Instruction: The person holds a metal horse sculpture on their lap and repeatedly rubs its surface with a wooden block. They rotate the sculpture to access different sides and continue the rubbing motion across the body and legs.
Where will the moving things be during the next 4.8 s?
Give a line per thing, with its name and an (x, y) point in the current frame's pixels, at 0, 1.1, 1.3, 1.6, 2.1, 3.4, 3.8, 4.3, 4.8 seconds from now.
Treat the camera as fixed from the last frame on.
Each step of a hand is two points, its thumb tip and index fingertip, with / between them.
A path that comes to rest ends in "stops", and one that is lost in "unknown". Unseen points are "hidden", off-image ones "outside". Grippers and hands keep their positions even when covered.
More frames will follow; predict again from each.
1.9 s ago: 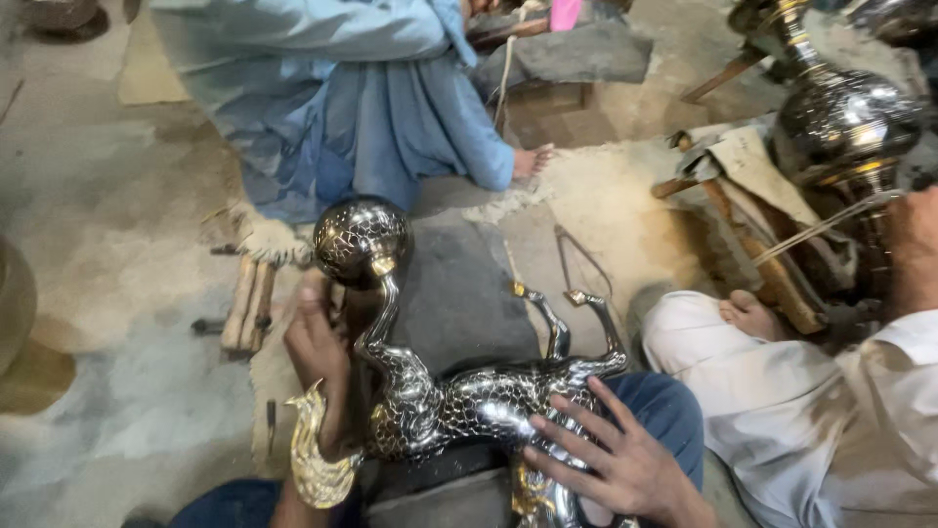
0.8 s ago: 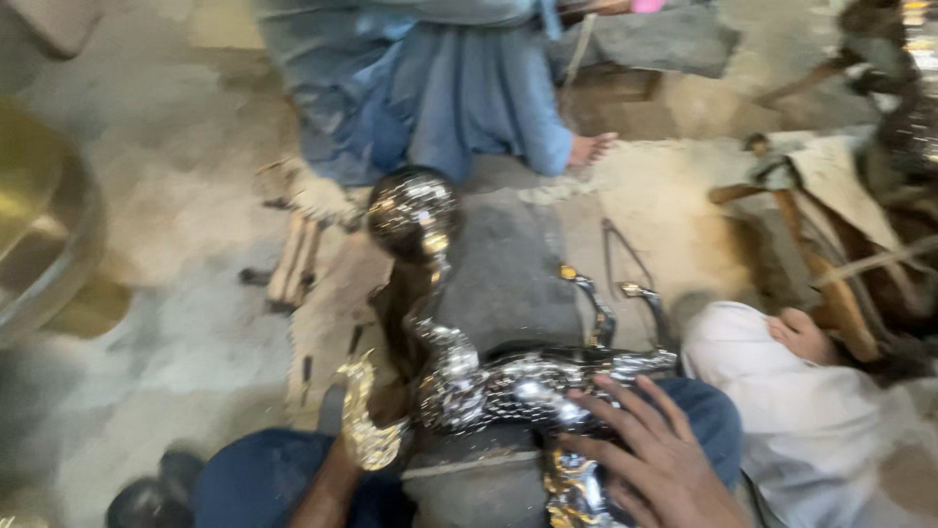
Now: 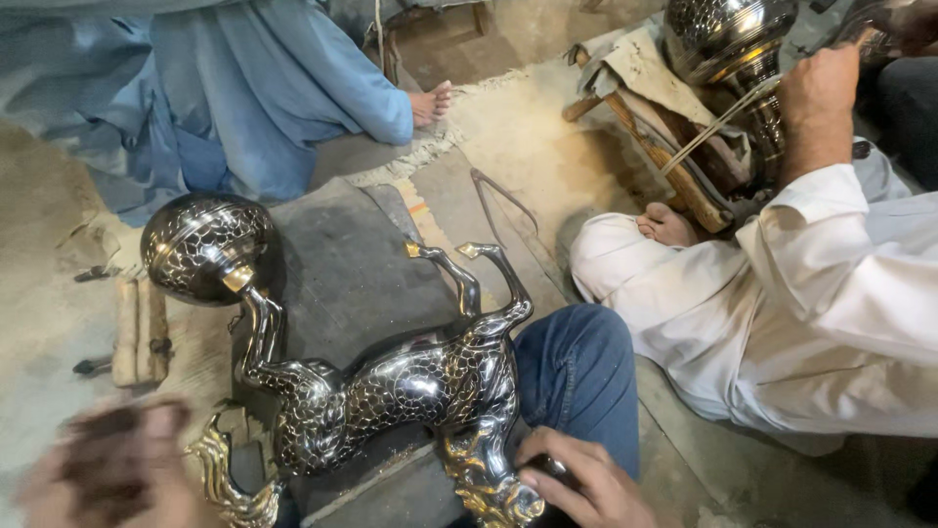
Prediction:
engraved metal horse sculpture with ball: (374, 393) (316, 401) (318, 401) (319, 403) (321, 403) (317, 402) (318, 405) stops
long wooden block: hidden hidden hidden (576, 494) (518, 298) (545, 288) (552, 289) (539, 275) (561, 267)
small metal chisel: hidden (423, 339) (415, 344) (421, 344) hidden hidden hidden (418, 359) (422, 361)
left hand: (179, 391)/(159, 384) (454, 349)/(435, 318) (445, 351)/(431, 320) (452, 357)/(430, 326) (445, 354)/(418, 335) (430, 362)/(402, 338) (434, 361)/(407, 339) (445, 357)/(421, 331) (445, 359)/(423, 338)
right hand: (530, 479)/(530, 460) outside/(464, 459) (518, 480)/(519, 433) outside/(584, 469) (520, 318)/(500, 254) (528, 285)/(520, 265) (538, 286)/(524, 259) (548, 269)/(550, 245) (541, 278)/(557, 254)

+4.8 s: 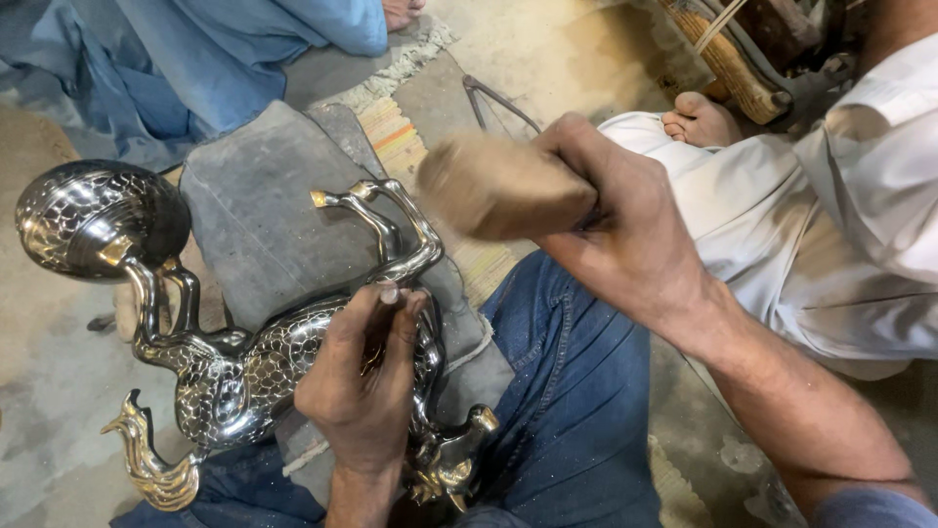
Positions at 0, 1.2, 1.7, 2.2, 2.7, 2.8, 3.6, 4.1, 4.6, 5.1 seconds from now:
long wooden block: (535, 188) (528, 231) (505, 237) (536, 243) (522, 242) (540, 248) (529, 232) (493, 198) (524, 236) (501, 243)
left hand: (415, 304)/(382, 284) (409, 306)/(373, 284) (415, 309)/(386, 288) (425, 309)/(398, 282) (424, 314)/(398, 275) (426, 311)/(402, 281) (423, 315)/(398, 298) (416, 313)/(388, 279) (417, 313)/(394, 286) (421, 318)/(393, 288)
right hand: (512, 205)/(528, 172) (525, 230)/(510, 199) (514, 236)/(511, 208) (533, 253)/(524, 215) (537, 262)/(532, 224) (543, 264)/(533, 223) (540, 231)/(504, 188) (528, 236)/(515, 205) (526, 245)/(515, 208) (530, 260)/(530, 216)

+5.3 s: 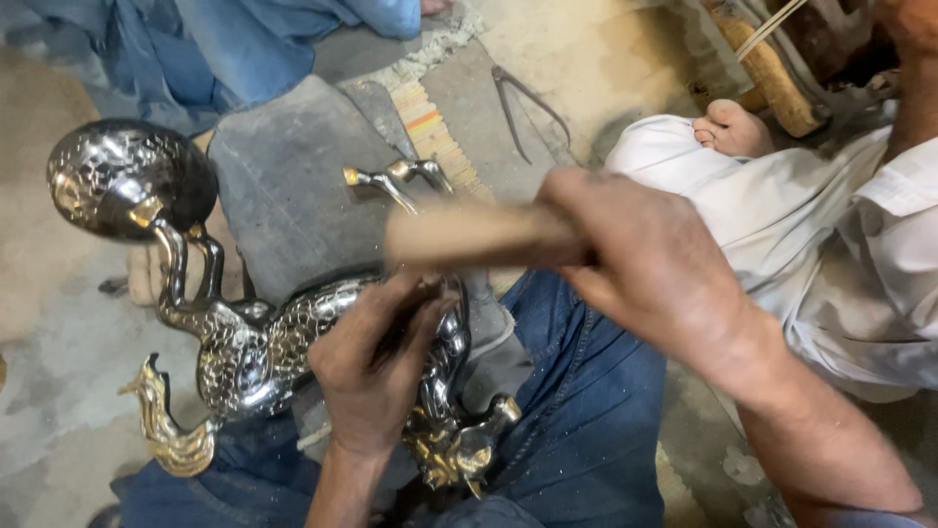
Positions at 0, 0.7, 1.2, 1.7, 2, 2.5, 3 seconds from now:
long wooden block: (531, 235) (575, 226) (567, 238) (567, 239) (554, 220) (557, 246) (520, 240)
left hand: (447, 304)/(423, 272) (451, 310)/(430, 286) (452, 307)/(428, 278) (453, 308)/(435, 280) (450, 311)/(429, 269) (451, 313)/(438, 281) (454, 314)/(439, 284)
right hand: (554, 253)/(561, 213) (581, 234)/(560, 190) (576, 250)/(568, 203) (569, 242)/(556, 216) (566, 253)/(564, 205) (558, 255)/(547, 219) (549, 246)/(521, 204)

